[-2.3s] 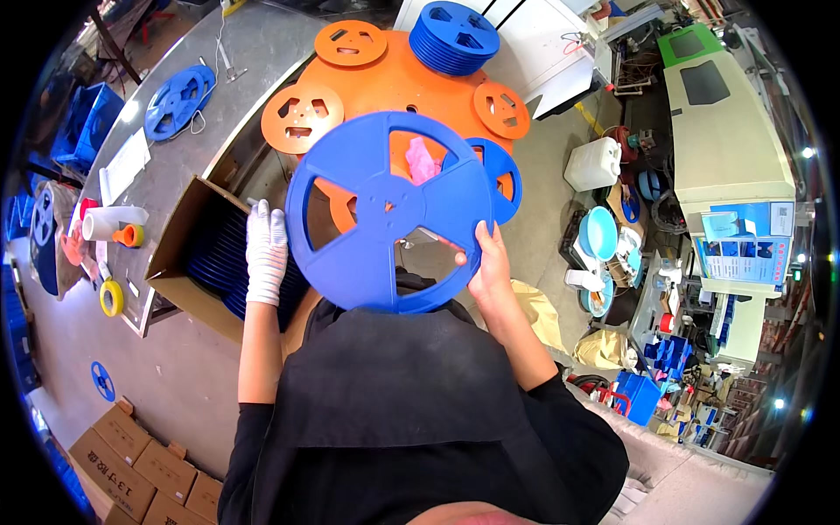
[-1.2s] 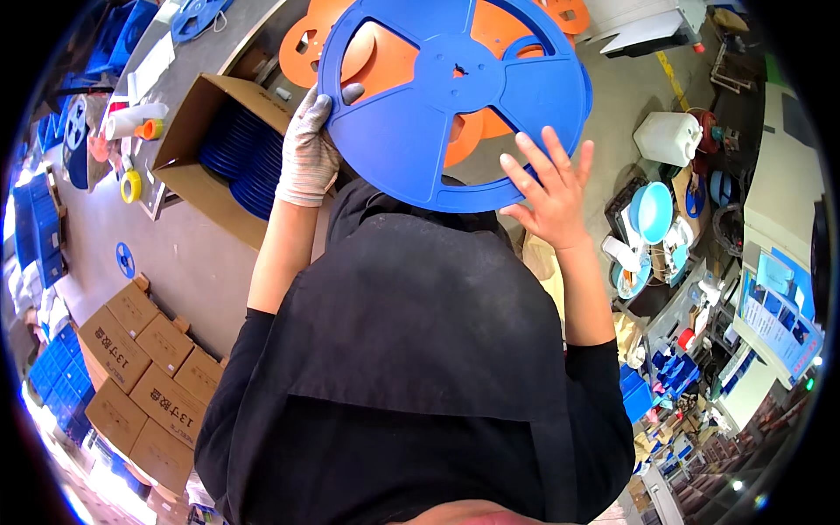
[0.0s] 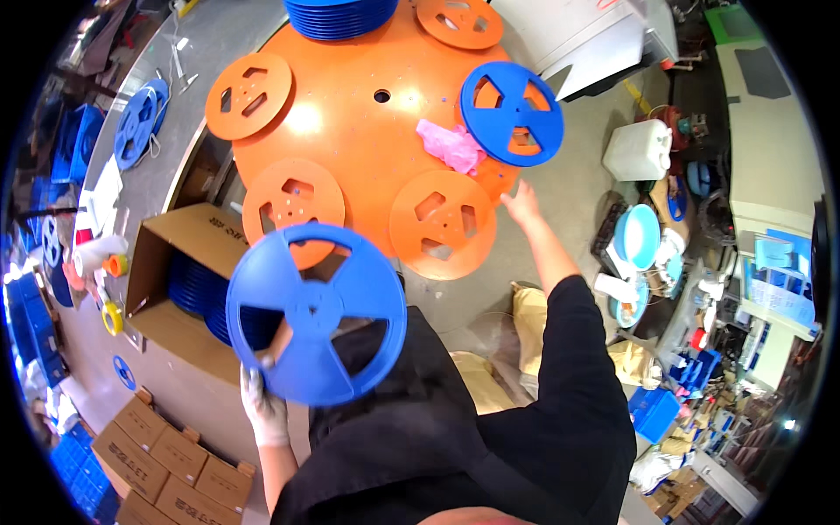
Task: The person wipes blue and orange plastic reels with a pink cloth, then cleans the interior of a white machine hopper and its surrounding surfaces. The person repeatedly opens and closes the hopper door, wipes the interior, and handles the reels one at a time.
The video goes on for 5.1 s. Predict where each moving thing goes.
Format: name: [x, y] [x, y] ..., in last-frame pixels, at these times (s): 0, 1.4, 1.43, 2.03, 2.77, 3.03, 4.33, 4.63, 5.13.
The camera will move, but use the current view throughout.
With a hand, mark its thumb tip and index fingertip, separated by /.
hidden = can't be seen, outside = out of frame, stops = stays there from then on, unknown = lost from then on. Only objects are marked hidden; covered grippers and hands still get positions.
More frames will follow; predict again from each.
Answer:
blue plastic reel: [315, 310] [471, 347] [468, 347] [372, 383] [458, 419] [473, 432] [432, 475] [382, 493] [285, 339]
blue plastic reel: [512, 113] [474, 445] [470, 443] [486, 427] hidden hidden hidden hidden hidden
left hand: [260, 370]/[256, 354] [438, 339]/[440, 326] [431, 341]/[434, 328] [330, 394]/[331, 373] [394, 427]/[396, 399] [396, 447]/[399, 416] [377, 496]/[343, 458] [211, 392]/[200, 370] [187, 368]/[185, 351]
right hand: [501, 195]/[520, 176] [478, 450]/[467, 445] [477, 446]/[467, 442] [490, 422]/[481, 423] [474, 470]/[501, 455] [441, 483]/[454, 468] [417, 488]/[430, 486] outside/[445, 506] [439, 426]/[409, 429]

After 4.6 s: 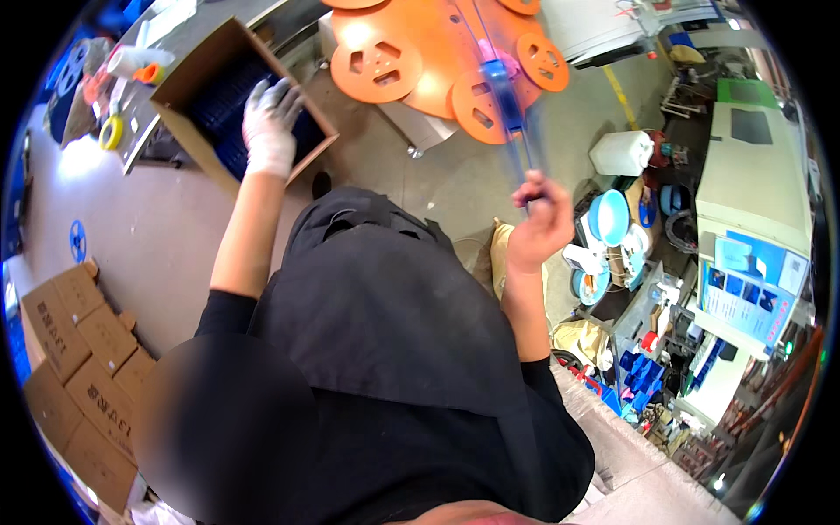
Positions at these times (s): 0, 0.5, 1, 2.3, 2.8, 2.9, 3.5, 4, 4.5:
blue plastic reel: [503, 94] [426, 33] [366, 30] [391, 29] [330, 18] [305, 13] [210, 58] [204, 138] [206, 140]
left hand: [269, 101]/[272, 81] [225, 113]/[227, 105] [340, 38]/outside [226, 60]/[219, 47] [330, 55]/[300, 19] [329, 55]/[290, 17] [188, 102]/[234, 52] [207, 143]/[222, 129] [206, 138]/[205, 137]
right hand: [531, 201]/[529, 175] [527, 96]/[509, 87] [471, 62]/[451, 56] [488, 64]/[471, 58] [450, 23]/[409, 28] [433, 16]/[380, 23] [462, 34]/[422, 29] [423, 53]/[395, 60] [405, 93]/[383, 105]

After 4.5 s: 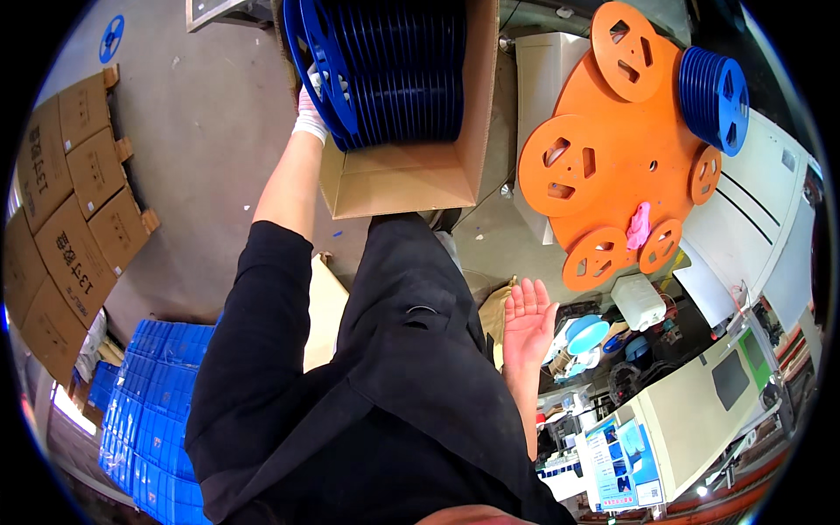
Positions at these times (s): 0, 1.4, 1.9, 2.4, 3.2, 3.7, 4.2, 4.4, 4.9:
pink cloth: [638, 226] [621, 286] [706, 365] [752, 357] [793, 335] [786, 333] [773, 336] [771, 333] [764, 318]
left hand: [326, 73]/[325, 62] [548, 268]/[547, 254] [698, 353]/[708, 337] [742, 353]/[744, 348] [763, 348]/[765, 345] [768, 364]/[775, 361] [766, 365]/[771, 357] [766, 365]/[770, 357] [761, 376]/[763, 377]
right hand: [561, 303]/[539, 282] [619, 288]/[613, 280] [697, 363]/[704, 352] [749, 348]/[748, 345] [792, 333]/[797, 329] [785, 334]/[792, 329] [771, 330]/[777, 325] [770, 327]/[775, 319] [762, 307]/[767, 306]

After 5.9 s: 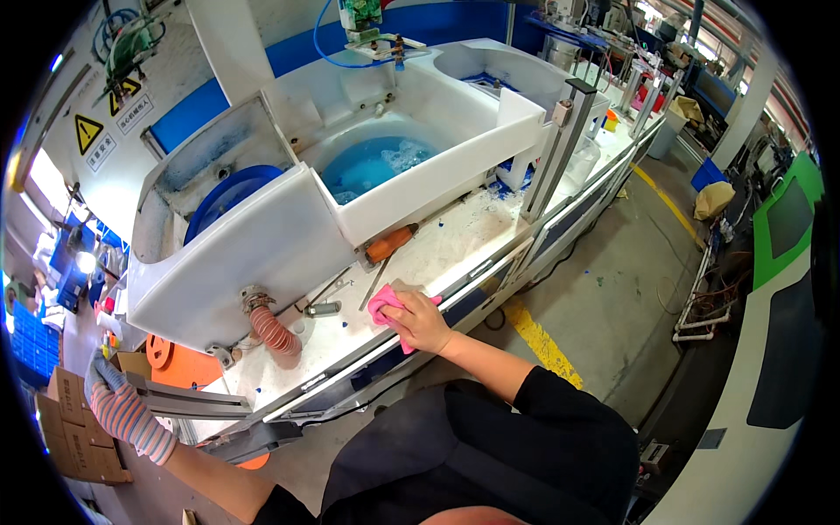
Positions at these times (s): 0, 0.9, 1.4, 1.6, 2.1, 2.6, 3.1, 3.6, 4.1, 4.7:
pink cloth: [388, 310] [388, 311] [391, 313] [389, 314] [399, 312] [406, 439] [531, 495] [551, 392] [555, 390] [505, 454]
white-framed blue machine door: [409, 346] [409, 346] [409, 346] [409, 346] [409, 346] [409, 346] [393, 333] [455, 373] [461, 378] [410, 351]
left hand: [101, 360]/[96, 356] [96, 358]/[90, 355] [95, 361]/[90, 356] [92, 366]/[87, 360] [94, 363]/[72, 360] [397, 447]/[376, 434] [506, 508]/[508, 495] [525, 391]/[526, 382] [533, 386]/[530, 376] [493, 454]/[485, 449]
right hand: [392, 323]/[384, 309] [395, 325]/[386, 314] [398, 327]/[387, 316] [398, 328]/[387, 317] [403, 327]/[408, 304] [455, 419]/[426, 402] [503, 283]/[504, 265] [552, 319]/[545, 315] [526, 282]/[521, 291] [513, 296]/[501, 283]

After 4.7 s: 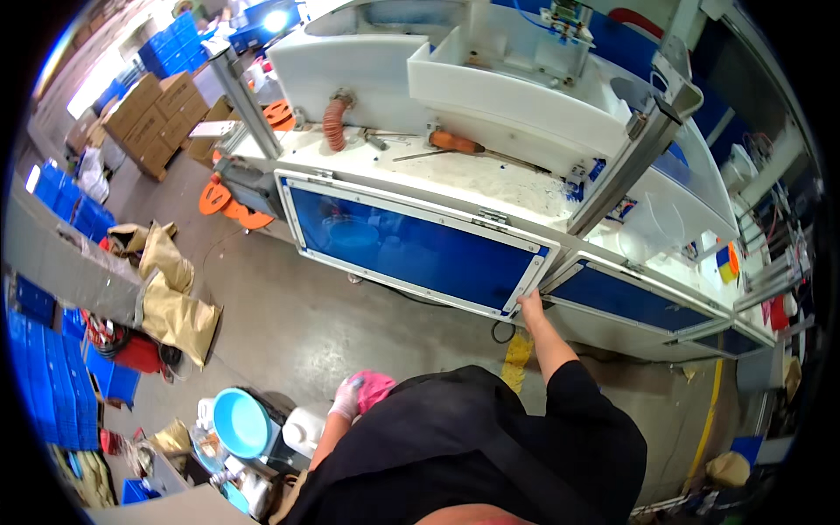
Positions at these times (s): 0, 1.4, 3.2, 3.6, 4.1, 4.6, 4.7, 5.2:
pink cloth: [373, 390] hidden [389, 45] [386, 63] [393, 74] [372, 33] [385, 63] [386, 76]
white-framed blue machine door: [408, 247] [499, 228] hidden hidden hidden hidden hidden hidden
left hand: [366, 377]/[368, 370] [394, 377]/[397, 375] [322, 165]/[315, 141] [323, 166]/[315, 145] [321, 169]/[316, 150] stops
right hand: [516, 299]/[521, 283] [549, 246]/[552, 237] [387, 42]/[388, 35] [392, 55]/[384, 52] [397, 69]/[390, 71] [374, 33]/[375, 26] [383, 59]/[387, 52] [385, 78]/[388, 75]

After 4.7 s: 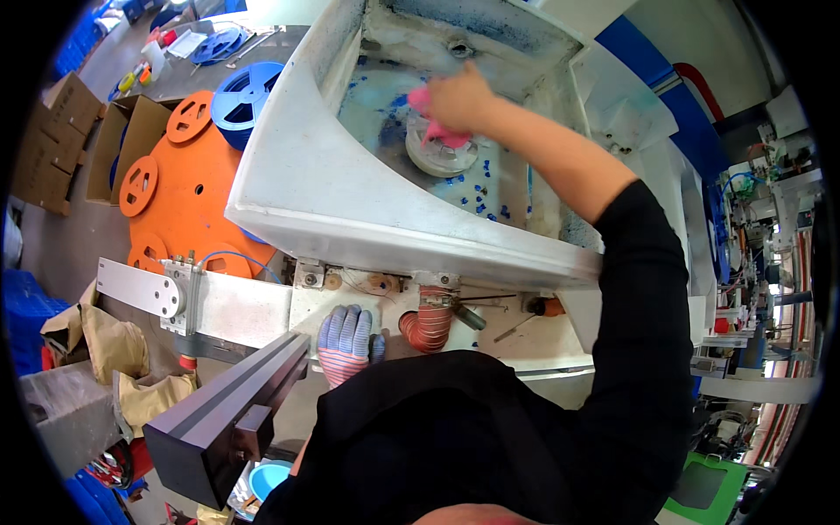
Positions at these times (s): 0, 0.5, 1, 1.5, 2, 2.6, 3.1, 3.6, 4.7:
pink cloth: [434, 114] [452, 158] [466, 128] [438, 148] [436, 114] [527, 179] [445, 125] [466, 98] [416, 116]
right hand: [432, 106]/[435, 87] [456, 170]/[453, 155] [468, 123]/[451, 113] [460, 164]/[443, 161] [450, 138]/[443, 123] [517, 162]/[507, 153] [442, 132]/[435, 122] [466, 92]/[454, 88] [443, 164]/[428, 163]

